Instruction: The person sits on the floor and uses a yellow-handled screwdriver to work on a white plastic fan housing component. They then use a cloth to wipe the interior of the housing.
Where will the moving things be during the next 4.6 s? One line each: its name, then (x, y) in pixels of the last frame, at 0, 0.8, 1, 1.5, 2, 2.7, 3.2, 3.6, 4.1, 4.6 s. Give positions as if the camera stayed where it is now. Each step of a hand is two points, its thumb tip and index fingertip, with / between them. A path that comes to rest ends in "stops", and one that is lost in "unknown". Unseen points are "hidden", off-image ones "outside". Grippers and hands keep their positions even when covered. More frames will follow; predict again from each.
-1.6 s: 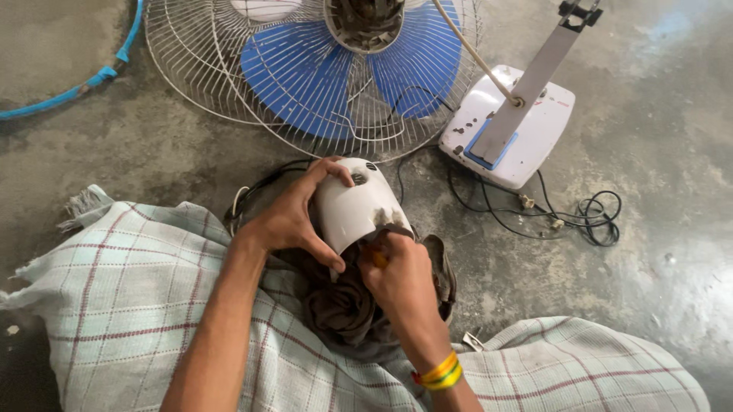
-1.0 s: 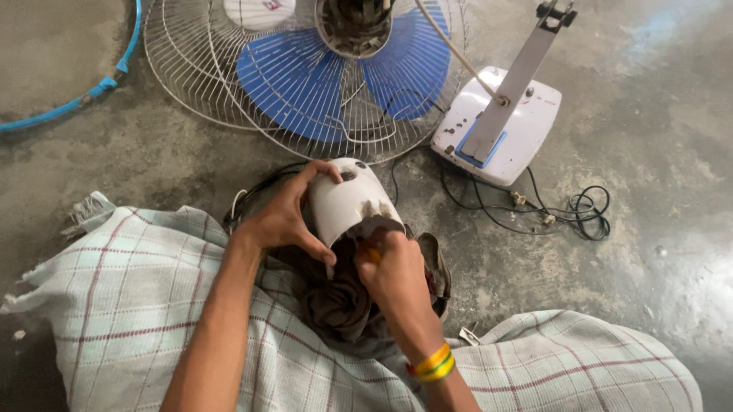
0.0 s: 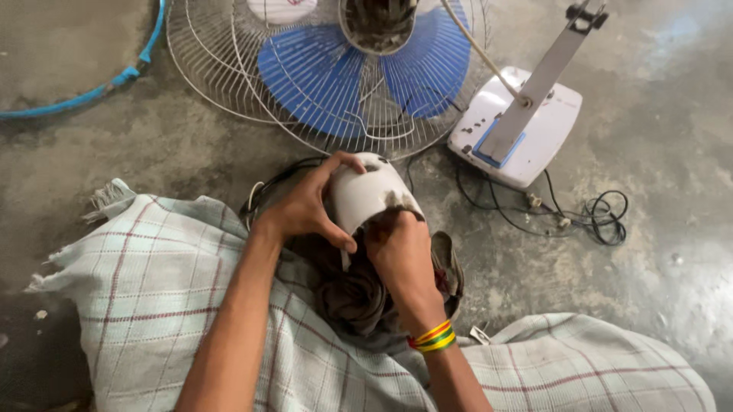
yellow-handled screwdriver: (376, 232) (375, 237) (375, 251) (372, 242) (367, 235) (371, 247) (363, 237) (365, 252) (361, 242) (361, 237)
right hand: (373, 234)/(387, 229) (365, 241)/(386, 235) (366, 238)/(375, 227) (366, 243)/(381, 232) (355, 247)/(369, 241) (365, 240)/(378, 238) (360, 241)/(377, 236) (355, 244)/(369, 235) stops

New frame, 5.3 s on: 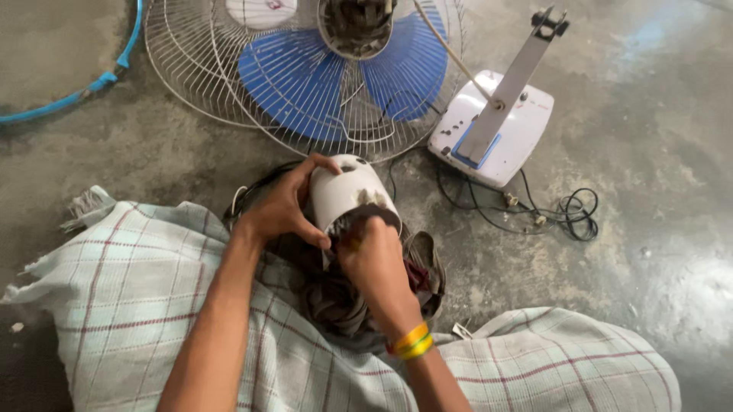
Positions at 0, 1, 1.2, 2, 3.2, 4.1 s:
yellow-handled screwdriver: (350, 241) (350, 237) (353, 245) (358, 235) (353, 237) (367, 236)
right hand: (345, 234)/(368, 222) (341, 238)/(354, 230) (344, 240)/(361, 238) (345, 226)/(349, 223) (343, 234)/(348, 224) (353, 224)/(363, 231)

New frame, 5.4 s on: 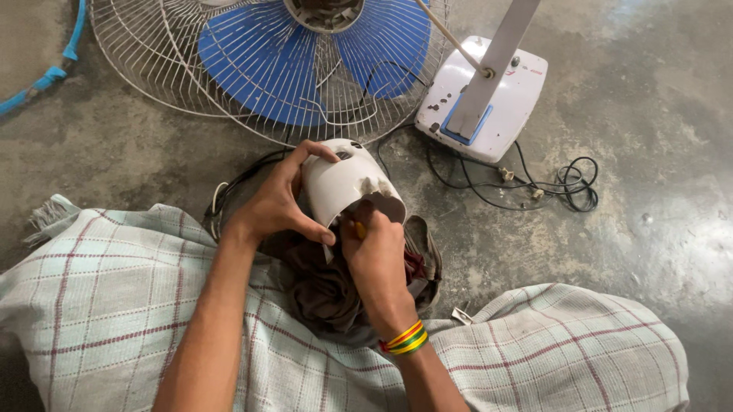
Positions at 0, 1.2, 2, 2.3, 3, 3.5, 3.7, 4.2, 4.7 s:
yellow-handled screwdriver: (359, 228) (363, 226) (355, 222) (367, 225) (362, 223) (370, 227) (373, 229) (381, 233) (374, 244)
right hand: (341, 218)/(346, 214) (352, 219)/(357, 208) (346, 221)/(358, 217) (357, 215)/(368, 216) (351, 223)/(357, 213) (359, 218)/(379, 202) (353, 216)/(370, 209) (366, 230)/(373, 227) (363, 235)/(372, 233)

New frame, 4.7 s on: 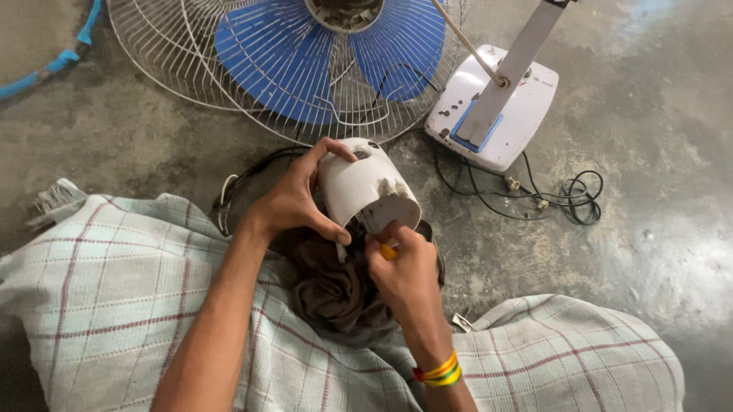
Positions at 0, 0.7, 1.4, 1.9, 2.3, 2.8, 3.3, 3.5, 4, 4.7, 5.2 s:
yellow-handled screwdriver: (385, 248) (387, 247) (385, 244) (380, 242) (375, 237) (378, 238) (382, 251) (386, 260) (385, 264) (368, 255) (374, 265)
right hand: (374, 239)/(383, 238) (370, 234)/(377, 231) (371, 234)/(378, 227) (368, 232)/(372, 226) (367, 230)/(377, 229) (368, 227)/(374, 225) (370, 244)/(373, 235) (373, 246)/(379, 251) (374, 255)/(377, 241) (363, 257)/(368, 251) (368, 259)/(373, 256)

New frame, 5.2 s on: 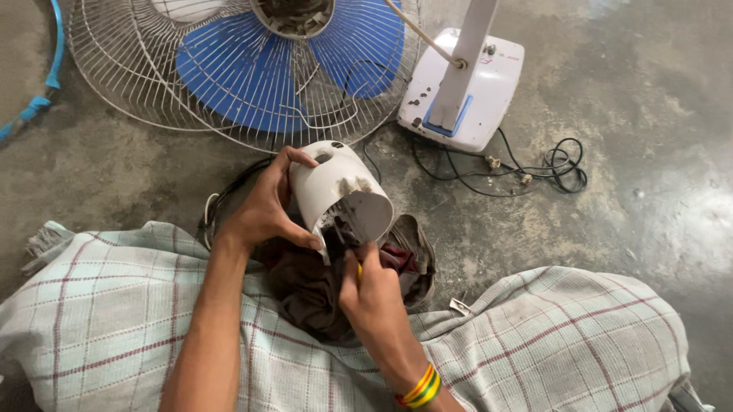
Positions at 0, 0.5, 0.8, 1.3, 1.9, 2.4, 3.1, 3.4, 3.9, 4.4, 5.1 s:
yellow-handled screwdriver: (356, 263) (338, 255) (356, 259) (353, 264) (348, 267) (344, 270) (341, 271) (339, 278) (349, 267) (345, 274) (353, 257)
right hand: (349, 258)/(354, 254) (340, 261)/(342, 262) (349, 258)/(357, 251) (340, 259)/(348, 256) (341, 259)/(347, 257) (337, 257)/(343, 257) (340, 261)/(343, 256) (338, 264)/(341, 264) (339, 261)/(344, 255) (339, 265)/(341, 261) (341, 252)/(344, 248)

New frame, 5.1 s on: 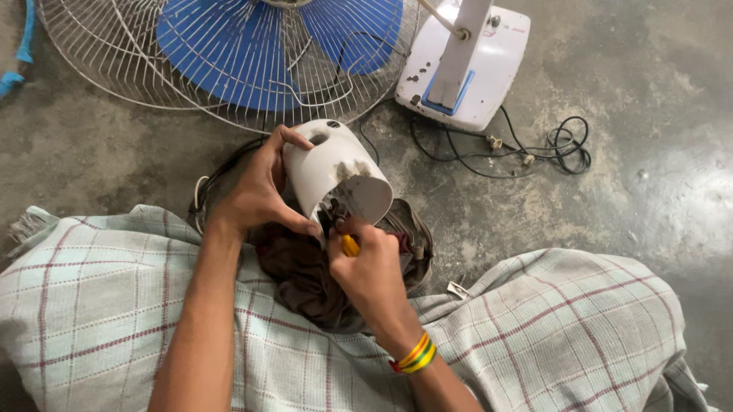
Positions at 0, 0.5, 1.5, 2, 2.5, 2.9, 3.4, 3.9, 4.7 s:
white plastic fan motor housing: (337, 174) (336, 172) (335, 175) (334, 174) (329, 168) (269, 125) (268, 119) (291, 136) (300, 145)
yellow-handled screwdriver: (347, 241) (345, 233) (352, 235) (353, 235) (357, 241) (396, 163) (406, 156) stops
dark brown and maroon cloth: (323, 276) (323, 276) (323, 276) (323, 276) (323, 276) (323, 276) (312, 265) (328, 255) (312, 265)
left hand: (315, 236)/(311, 148) (317, 241)/(311, 153) (315, 240)/(309, 154) (313, 238)/(310, 152) (310, 224)/(301, 140) (258, 174)/(217, 96) (252, 167)/(216, 92) (283, 202)/(256, 111) (293, 209)/(274, 124)
right hand: (335, 236)/(338, 233) (334, 232)/(339, 228) (338, 233)/(339, 227) (335, 229)/(338, 226) (340, 232)/(338, 229) (390, 183)/(389, 157) (313, 248)/(312, 243) (307, 218)/(275, 186) (298, 195)/(294, 178)

